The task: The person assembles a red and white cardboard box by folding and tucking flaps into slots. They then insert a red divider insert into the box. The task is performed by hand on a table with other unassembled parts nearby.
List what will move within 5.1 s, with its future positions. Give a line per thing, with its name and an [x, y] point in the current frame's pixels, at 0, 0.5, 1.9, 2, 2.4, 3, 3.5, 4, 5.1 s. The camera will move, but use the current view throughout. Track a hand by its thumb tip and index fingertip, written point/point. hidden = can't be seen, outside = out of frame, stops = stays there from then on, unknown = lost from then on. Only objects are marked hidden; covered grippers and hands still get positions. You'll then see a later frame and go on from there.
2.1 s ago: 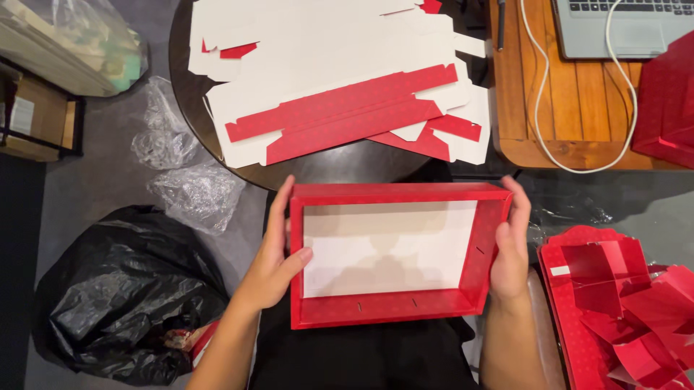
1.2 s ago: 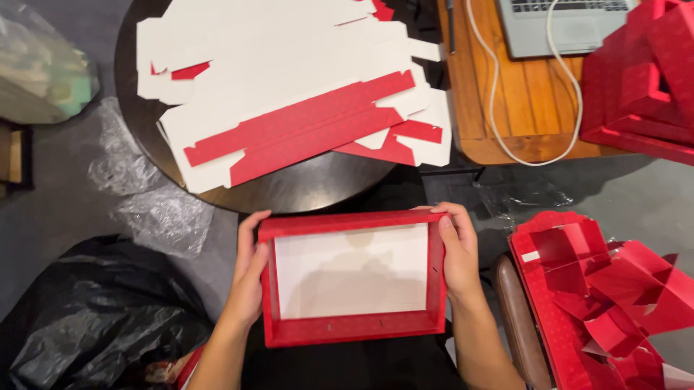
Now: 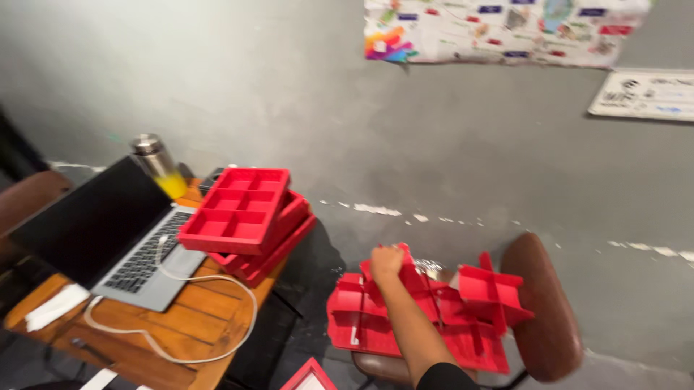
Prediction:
red cardboard divider insert: [393, 271] [396, 247] outside outside outside outside outside outside outside
right hand: [373, 254]/[376, 253] [405, 250]/[409, 249] outside outside outside outside outside outside outside

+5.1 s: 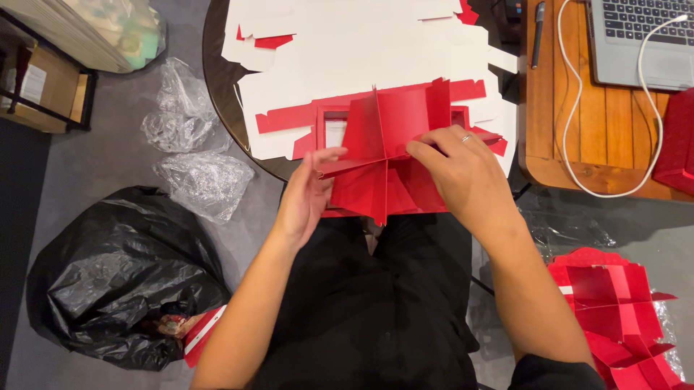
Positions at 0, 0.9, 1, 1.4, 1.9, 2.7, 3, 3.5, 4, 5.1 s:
red cardboard divider insert: [393, 157] [379, 168] [375, 171] [392, 190] [387, 173] [394, 169] [398, 167] [400, 165] [394, 158] [389, 158]
left hand: [311, 162]/[339, 155] [336, 150]/[351, 134] [332, 154]/[345, 137] [341, 161]/[365, 142] [332, 147]/[339, 137] [329, 154]/[336, 132] [320, 151]/[340, 153] [346, 158]/[343, 157] [354, 163]/[334, 153] [355, 155]/[324, 150]
right hand: [434, 161]/[416, 145] [416, 170]/[409, 155] [428, 177]/[426, 158] [437, 198]/[413, 176] [439, 166]/[444, 147] [456, 182]/[478, 136] [459, 182]/[459, 164] [472, 178]/[458, 163] [461, 146]/[452, 153] [447, 158]/[449, 161]

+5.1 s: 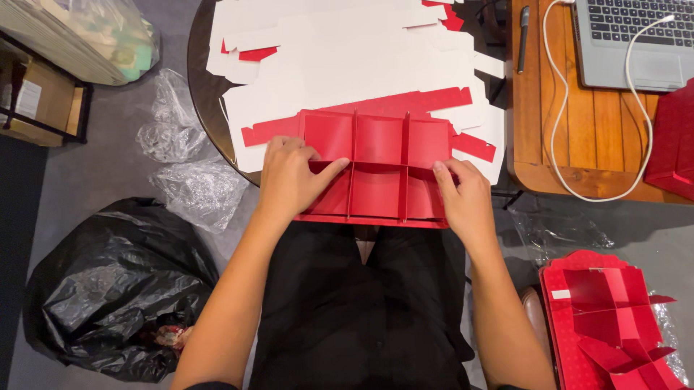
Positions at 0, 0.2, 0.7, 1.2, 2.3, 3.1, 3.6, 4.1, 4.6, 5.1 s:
left hand: [344, 164]/[313, 160] [343, 164]/[312, 164] [343, 171]/[322, 171] [343, 171]/[318, 178] [339, 201]/[350, 160] [303, 199]/[292, 188] [341, 224]/[328, 205] [346, 223]/[339, 201] [336, 209]/[344, 177] [323, 228]/[329, 193]
right hand: [436, 164]/[439, 167] [436, 166]/[439, 169] [439, 168]/[441, 173] [425, 175]/[434, 174] [388, 194]/[400, 150] [399, 200]/[399, 156] [378, 184]/[352, 147] [376, 176]/[359, 143] [378, 174]/[363, 139] [372, 183]/[351, 145]

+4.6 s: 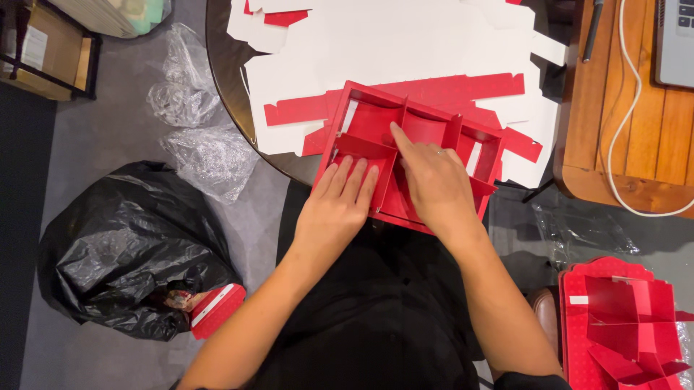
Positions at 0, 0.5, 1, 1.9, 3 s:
red and white cardboard box tray: [410, 160] [405, 164] [404, 165] [401, 160] [388, 156]
red cardboard divider insert: [414, 159] [407, 165] [405, 166] [403, 160] [388, 157]
left hand: [357, 198]/[369, 165] [342, 217]/[351, 181] [346, 217]/[340, 177] [372, 245]/[371, 240] [392, 221]/[388, 212]
right hand: [406, 165]/[395, 125] [399, 173]/[380, 131] [396, 171]/[379, 127] [390, 166]/[378, 121] [373, 146]/[369, 145]

